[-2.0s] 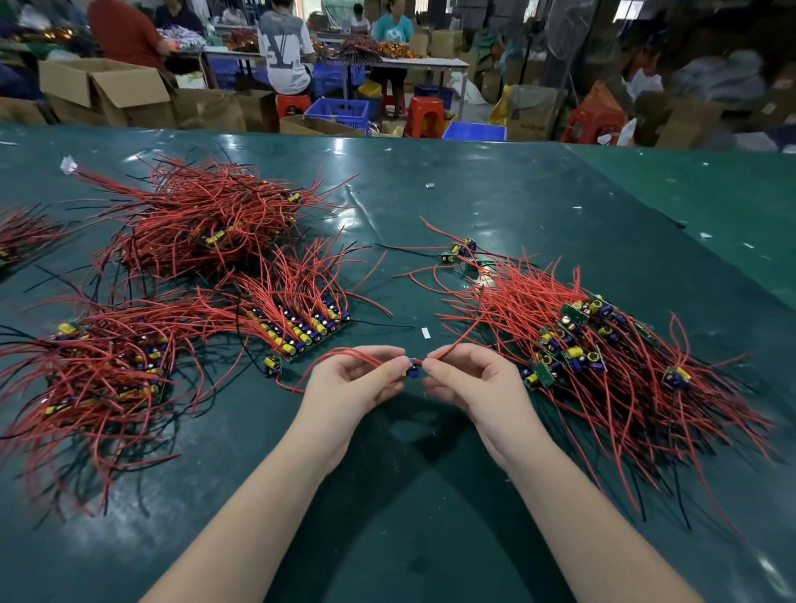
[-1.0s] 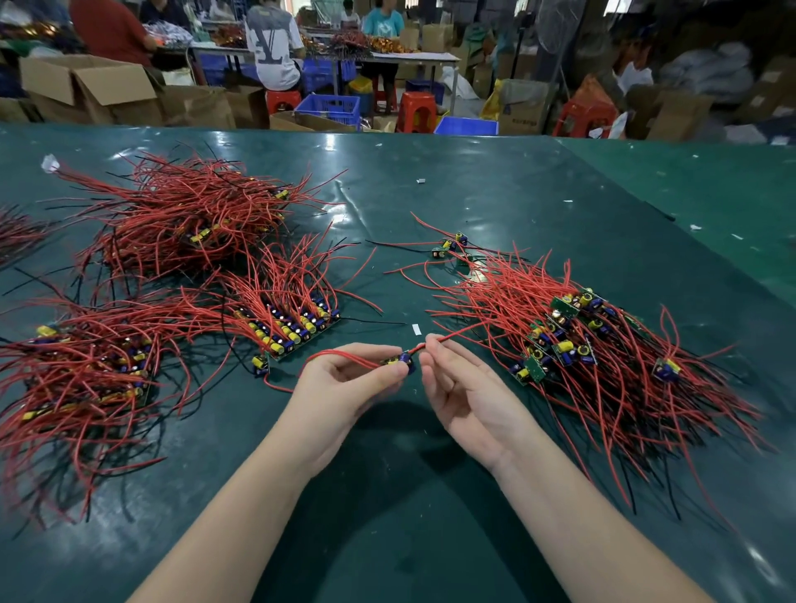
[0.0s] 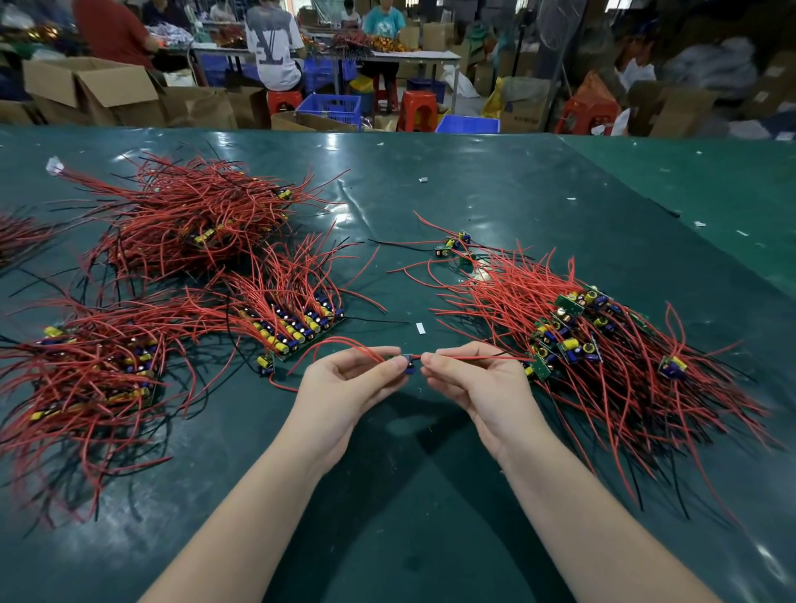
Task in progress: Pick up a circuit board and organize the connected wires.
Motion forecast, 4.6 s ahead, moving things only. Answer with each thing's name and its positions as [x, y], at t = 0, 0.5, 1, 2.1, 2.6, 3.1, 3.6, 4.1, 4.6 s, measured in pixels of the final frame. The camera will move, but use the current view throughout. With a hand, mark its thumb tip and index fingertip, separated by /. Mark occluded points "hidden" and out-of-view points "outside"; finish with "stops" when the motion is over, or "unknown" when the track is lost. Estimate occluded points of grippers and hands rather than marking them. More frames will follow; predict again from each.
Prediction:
small circuit board with red and black wires: [407, 363] [403, 356] [396, 351] [381, 346] [371, 337] [368, 331] [376, 342] stops
left hand: [400, 365]/[402, 354] [396, 355]/[404, 355] [386, 349]/[388, 340] [374, 345]/[377, 338] [363, 336]/[366, 331] [355, 334]/[361, 326] [381, 347]/[376, 339] stops
right hand: [421, 363]/[434, 360] [427, 353]/[435, 349] [441, 332]/[440, 332] [483, 317]/[486, 318] [496, 308]/[494, 310] [502, 302]/[494, 303] [452, 324]/[493, 303] [510, 288]/[491, 294] [411, 351]/[402, 348]

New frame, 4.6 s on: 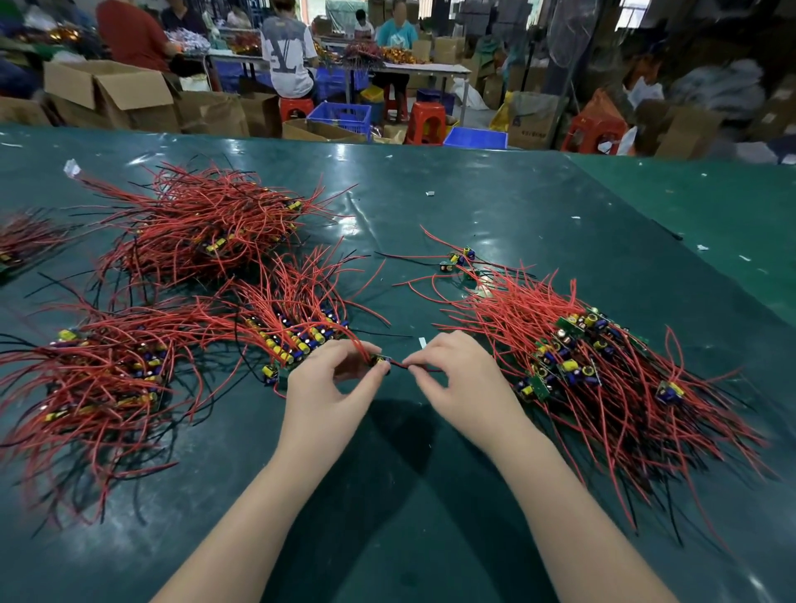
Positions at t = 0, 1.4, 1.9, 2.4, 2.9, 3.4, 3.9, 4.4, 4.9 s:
small circuit board with red and black wires: [381, 361] [387, 358] [397, 363] [393, 362] [392, 364] [385, 359] [389, 361] [382, 356] [399, 364]
left hand: [384, 365]/[382, 354] [383, 355]/[380, 349] [392, 363]/[389, 354] [382, 360]/[390, 356] [382, 362]/[387, 358] [373, 356]/[377, 351] [379, 360]/[381, 354] [371, 356]/[373, 350] [377, 353]/[398, 352]
right hand: [413, 368]/[405, 364] [410, 348]/[412, 353] [424, 356]/[426, 353] [425, 358]/[423, 349] [444, 341]/[430, 348] [456, 338]/[449, 338] [478, 331]/[478, 327] [490, 323]/[489, 324] [394, 377]/[390, 361]

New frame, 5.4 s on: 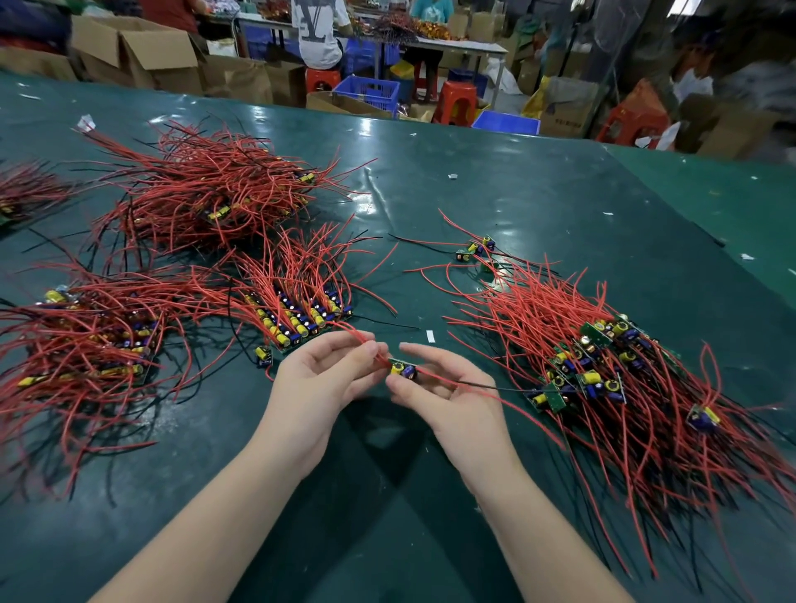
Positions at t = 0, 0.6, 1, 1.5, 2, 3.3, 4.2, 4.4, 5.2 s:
small circuit board with red and black wires: [403, 370] [412, 358] [414, 357] [409, 364] [400, 372] [397, 384] [434, 348] stops
left hand: [372, 349]/[374, 340] [377, 350]/[369, 337] [362, 334]/[368, 327] [341, 331]/[367, 328] [344, 344]/[371, 336] [317, 328]/[334, 326] [304, 301]/[331, 305] [306, 304]/[329, 304] [308, 310]/[327, 305]
right hand: [389, 383]/[394, 357] [412, 365]/[403, 353] [410, 364]/[402, 355] [394, 374]/[398, 361] [389, 386]/[388, 367] [396, 389]/[394, 368] [444, 351]/[430, 343] stops

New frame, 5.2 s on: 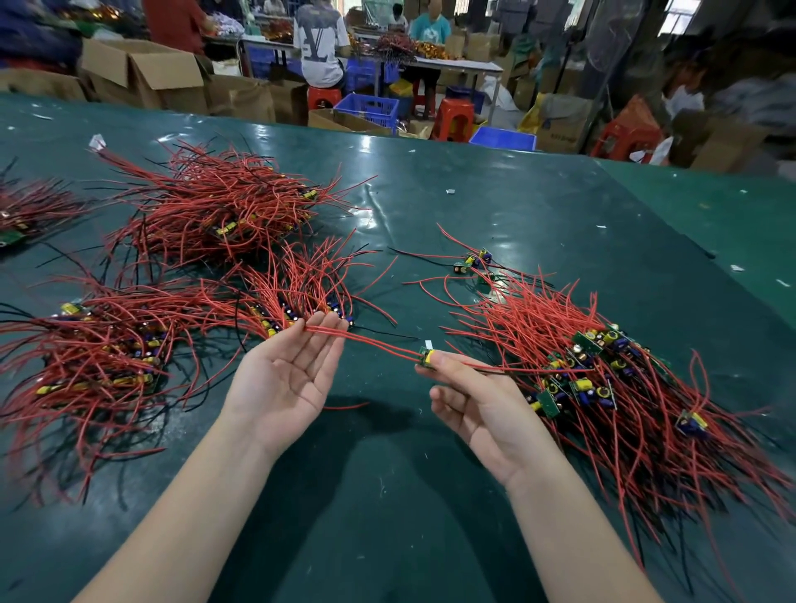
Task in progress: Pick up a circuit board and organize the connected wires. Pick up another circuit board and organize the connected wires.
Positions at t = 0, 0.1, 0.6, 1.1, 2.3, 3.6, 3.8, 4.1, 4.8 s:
small circuit board with red and black wires: [428, 357] [429, 357] [442, 344] [432, 357] [610, 313] [612, 339] stops
small circuit board with red and black wires: [266, 364] [266, 364] [266, 364] [266, 364] [266, 364] [255, 342] [292, 351] [355, 365] [425, 369]
left hand: [310, 321]/[328, 316] [308, 318]/[332, 314] [303, 314]/[352, 320] [312, 315]/[334, 314] [331, 338]/[349, 326] [264, 328]/[268, 322] [261, 331]/[284, 318] [326, 336]/[346, 322] [340, 338]/[347, 323]
right hand: [435, 359]/[424, 354] [435, 361]/[424, 353] [447, 350]/[440, 344] [428, 362]/[429, 354] [589, 317]/[590, 313] [544, 312]/[518, 321] [515, 323]/[494, 328] [438, 381]/[425, 355] [424, 370]/[411, 367]

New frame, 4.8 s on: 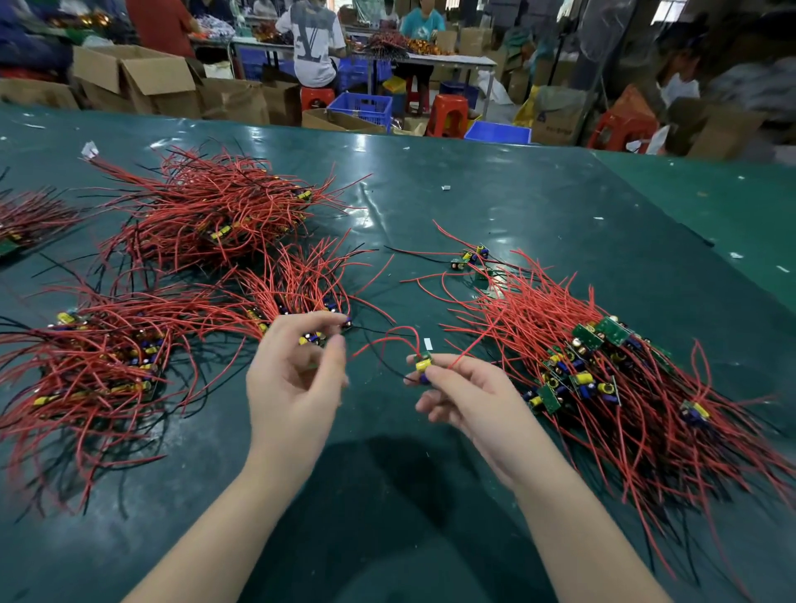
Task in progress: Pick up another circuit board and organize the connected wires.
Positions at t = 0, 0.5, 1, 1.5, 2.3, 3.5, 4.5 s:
small circuit board with red and black wires: [424, 368] [440, 360] [411, 380] [398, 376] [389, 356] [399, 362] [405, 365]
left hand: [337, 339]/[343, 324] [400, 403]/[412, 369] [392, 369]/[412, 365] [384, 364]/[396, 361] [370, 343]/[382, 340] [383, 359]/[399, 349] [392, 365]/[408, 356]
right hand: [423, 369]/[410, 366] [438, 352]/[403, 354] [429, 373]/[404, 354] [396, 387]/[394, 363] [415, 361]/[409, 352] [423, 359]/[415, 353] [435, 358]/[430, 352]

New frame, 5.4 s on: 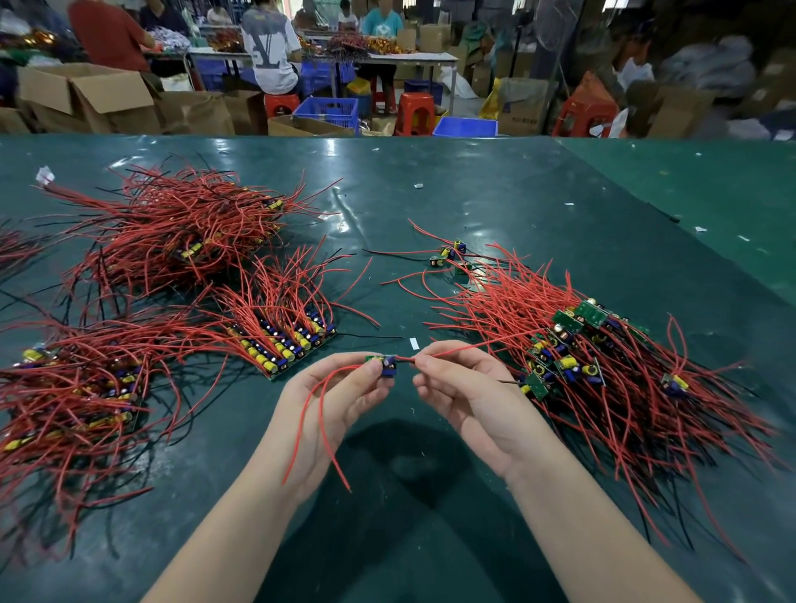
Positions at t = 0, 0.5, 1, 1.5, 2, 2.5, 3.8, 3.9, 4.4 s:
small circuit board with red and black wires: [386, 366] [385, 367] [382, 367] [381, 366] [377, 358] [368, 355] [365, 354] [370, 357] [386, 366]
left hand: [378, 369]/[387, 364] [371, 365]/[388, 363] [372, 367]/[380, 365] [376, 367]/[380, 358] [364, 363]/[375, 354] [356, 358]/[364, 354] [356, 357]/[360, 350] [361, 359]/[365, 351] [384, 374]/[383, 355]
right hand: [418, 362]/[424, 354] [419, 368]/[424, 355] [422, 364]/[424, 363] [437, 349]/[432, 349] [438, 347]/[431, 343] [462, 325]/[457, 323] [458, 328]/[442, 319] [429, 349]/[419, 335] [410, 364]/[401, 365]

